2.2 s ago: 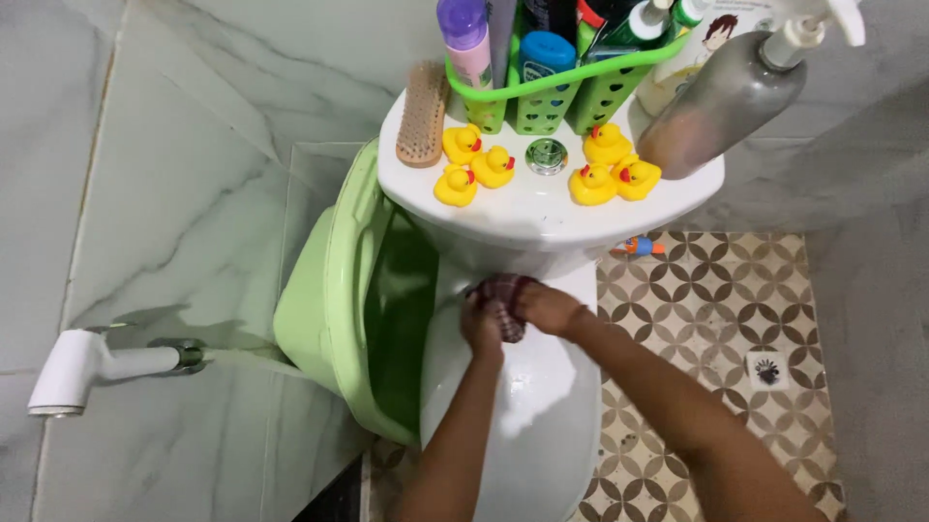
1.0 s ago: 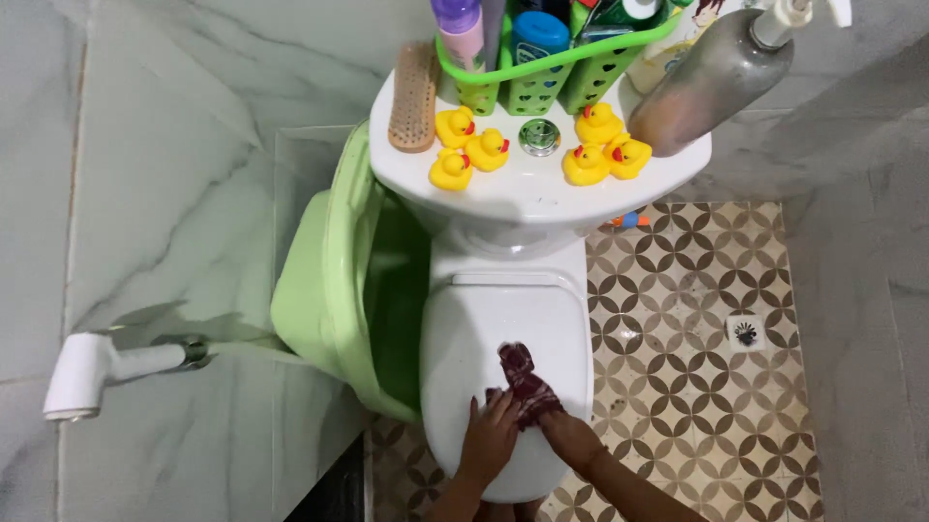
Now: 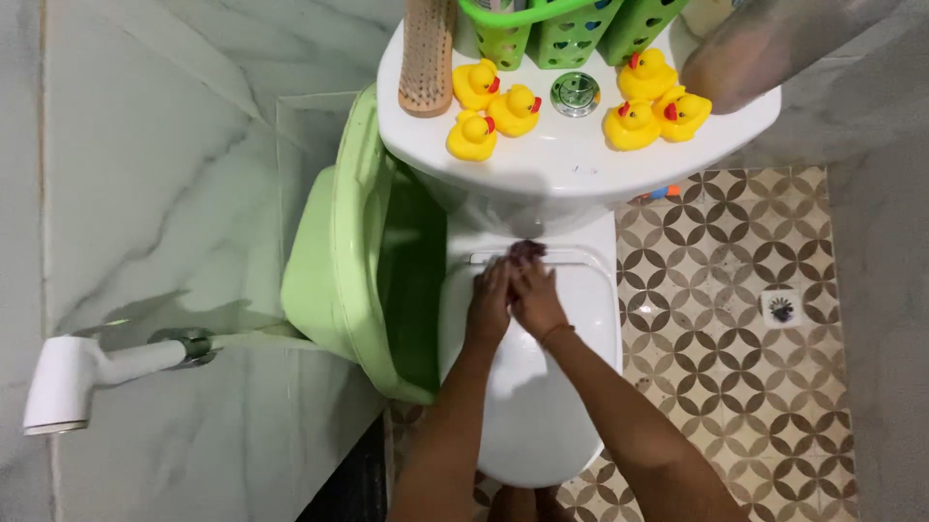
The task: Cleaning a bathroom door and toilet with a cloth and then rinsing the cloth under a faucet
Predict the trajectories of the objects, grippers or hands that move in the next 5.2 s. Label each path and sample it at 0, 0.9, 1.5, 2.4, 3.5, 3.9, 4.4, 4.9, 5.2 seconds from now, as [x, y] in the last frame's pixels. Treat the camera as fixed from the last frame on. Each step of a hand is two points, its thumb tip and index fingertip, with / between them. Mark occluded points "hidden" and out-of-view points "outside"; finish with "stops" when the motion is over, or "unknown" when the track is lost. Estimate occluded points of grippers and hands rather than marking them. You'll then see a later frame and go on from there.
maroon plaid cloth: [524, 258] [505, 259] [599, 353] [499, 400] [487, 407] [519, 388] [587, 303] [564, 446] [515, 369]
left hand: [511, 307]/[508, 265] [514, 302]/[506, 273] [580, 396]/[583, 362] [517, 451]/[500, 421] [517, 452]/[479, 435] [534, 438]/[516, 408] [567, 358]/[567, 318] [539, 495]/[542, 455] [514, 418]/[496, 390]
right hand: [513, 306]/[507, 266] [510, 299]/[504, 273] [581, 391]/[584, 362] [510, 449]/[496, 420] [492, 452]/[479, 431] [535, 427]/[517, 406] [568, 342]/[568, 308] [532, 490]/[537, 458] [512, 409]/[499, 381]

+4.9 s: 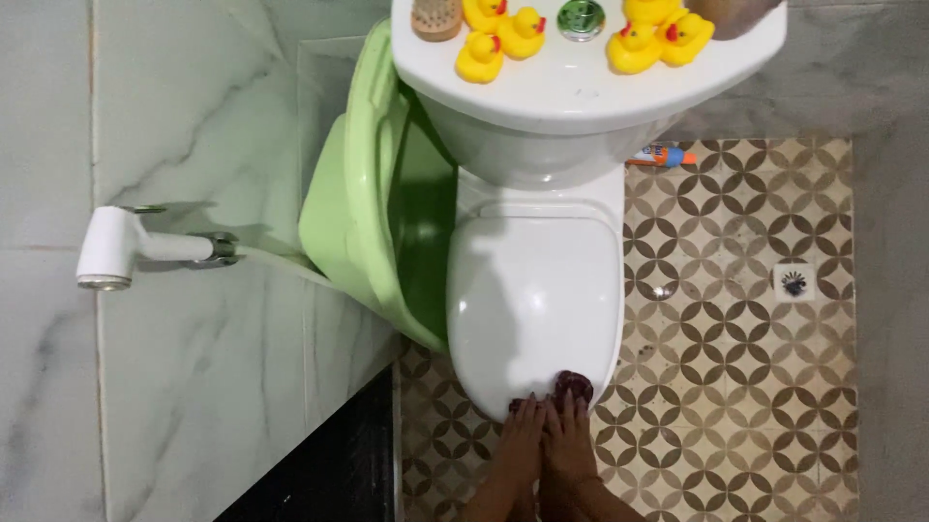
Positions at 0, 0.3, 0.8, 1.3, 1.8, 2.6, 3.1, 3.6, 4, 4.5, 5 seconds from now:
maroon plaid cloth: [569, 390] [524, 314] [473, 289] [527, 393] [597, 277] [589, 382] [554, 235] [511, 370] [593, 335] [553, 257] [567, 382]
left hand: [543, 434]/[547, 398] [522, 360]/[505, 333] [498, 342]/[465, 319] [542, 450]/[523, 420] [577, 324]/[578, 285] [558, 428]/[562, 389] [540, 291]/[533, 259] [519, 425]/[505, 394] [570, 378]/[571, 342] [536, 309]/[529, 281] [548, 424]/[546, 392]
right hand: [536, 429]/[542, 399] [520, 351]/[508, 324] [470, 335]/[458, 308] [535, 440]/[513, 411] [577, 312]/[576, 280] [561, 412]/[569, 379] [533, 281]/[533, 246] [512, 415]/[497, 383] [570, 367]/[575, 336] [531, 303]/[533, 269] [547, 423]/[551, 387]

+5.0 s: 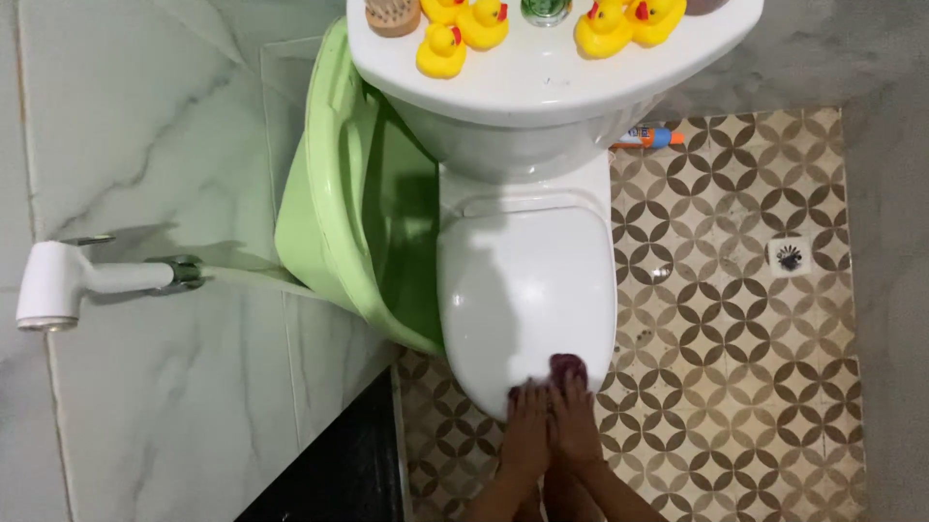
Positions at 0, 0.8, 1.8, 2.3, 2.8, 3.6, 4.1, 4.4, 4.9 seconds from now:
maroon plaid cloth: [565, 373] [539, 246] [575, 415] [577, 417] [584, 419] [634, 433] [697, 286] [685, 183] [661, 192]
white toilet lid: [527, 312] [527, 312] [527, 312] [527, 320] [526, 320] [531, 329] [526, 228] [534, 170] [536, 164]
left hand: [548, 417]/[544, 385] [529, 298]/[515, 269] [481, 402]/[474, 403] [464, 394]/[476, 397] [466, 400]/[477, 397] [475, 426]/[467, 412] [436, 260]/[441, 256] [426, 166]/[434, 173] [443, 146]/[452, 152]
right hand: [547, 415]/[549, 379] [524, 291]/[520, 259] [578, 417]/[584, 401] [574, 407]/[564, 406] [581, 410]/[567, 408] [629, 420]/[611, 415] [702, 277]/[675, 268] [696, 161]/[672, 162] [666, 164]/[642, 180]

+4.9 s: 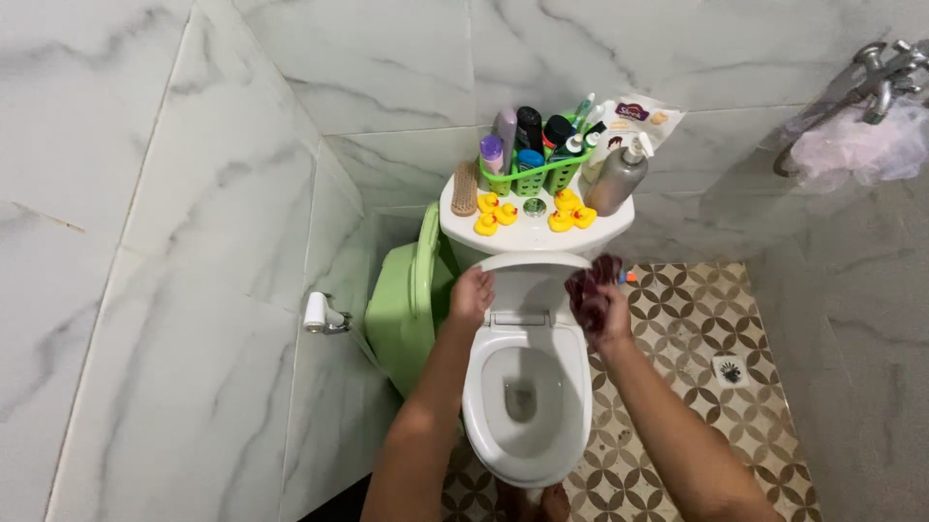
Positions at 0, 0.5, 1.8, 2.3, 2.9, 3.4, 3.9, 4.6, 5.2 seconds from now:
maroon plaid cloth: [592, 293] [560, 315] [529, 273] [515, 278] [562, 307] [572, 345] [564, 385] [560, 405] [560, 443]
left hand: [481, 266]/[484, 270] [480, 313]/[481, 287] [501, 308]/[495, 269] [479, 309]/[491, 270] [477, 309]/[495, 269] [479, 312]/[493, 271] [488, 314]/[491, 271] [486, 318]/[477, 284] [515, 494]/[498, 460]
right hand: [593, 279]/[583, 287] [564, 309]/[583, 314] [510, 280]/[519, 252] [500, 295]/[494, 278] [577, 325]/[567, 314] [581, 374]/[564, 350] [564, 394]/[562, 374] [561, 395]/[549, 403] [565, 426]/[556, 444]

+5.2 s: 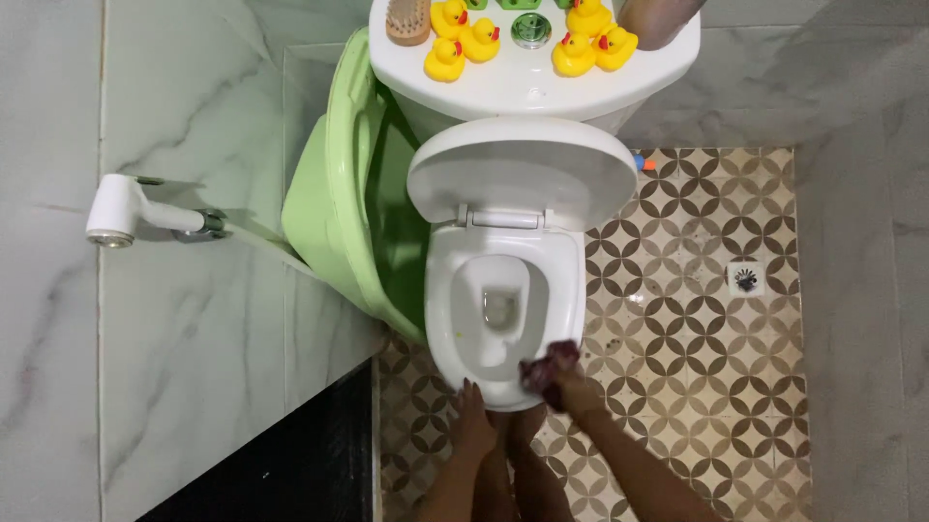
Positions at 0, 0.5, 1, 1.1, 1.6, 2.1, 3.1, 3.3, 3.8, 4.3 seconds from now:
maroon plaid cloth: [549, 371] [540, 404] [539, 352] [560, 311] [457, 248] [452, 270] [563, 340] [568, 279] [532, 381] [531, 397]
left hand: [492, 419]/[473, 381] [477, 421]/[474, 381] [476, 423]/[470, 378] [480, 419]/[465, 377] [473, 419]/[466, 378] [472, 420]/[467, 381] [474, 423]/[466, 382] [473, 425]/[467, 384] [478, 427]/[466, 385] [457, 405]/[450, 373]
right hand: [558, 354]/[543, 369] [541, 406]/[548, 390] [538, 353]/[549, 340] [565, 322]/[559, 309] [463, 266]/[444, 255] [460, 295]/[441, 275] [561, 355]/[558, 329] [583, 314]/[560, 276] [540, 409]/[519, 371] [530, 419]/[523, 390]

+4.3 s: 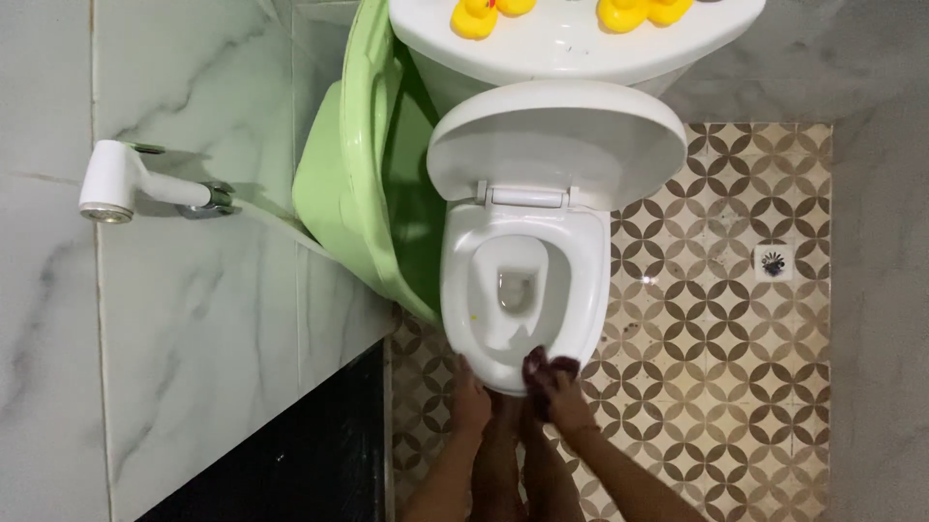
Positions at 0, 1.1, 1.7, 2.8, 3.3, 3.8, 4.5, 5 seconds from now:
maroon plaid cloth: [546, 377] [600, 397] [669, 258] [627, 271] [588, 226] [578, 307] [593, 294] [517, 398]
white toilet seat: [524, 297] [527, 309] [543, 215] [552, 149] [554, 158] stops
left hand: [470, 384]/[463, 352] [461, 382]/[468, 381] [448, 217]/[448, 220] [456, 181]/[447, 136] [473, 219]/[461, 187] [487, 406]/[477, 372] [507, 409]/[479, 368] [495, 412]/[480, 371]
right hand: [545, 399]/[537, 370] [575, 413]/[571, 380] [684, 260]/[666, 243] [635, 287]/[636, 251] [591, 247]/[577, 219] [576, 326]/[571, 305] [597, 315]/[575, 281] [523, 410]/[511, 396]

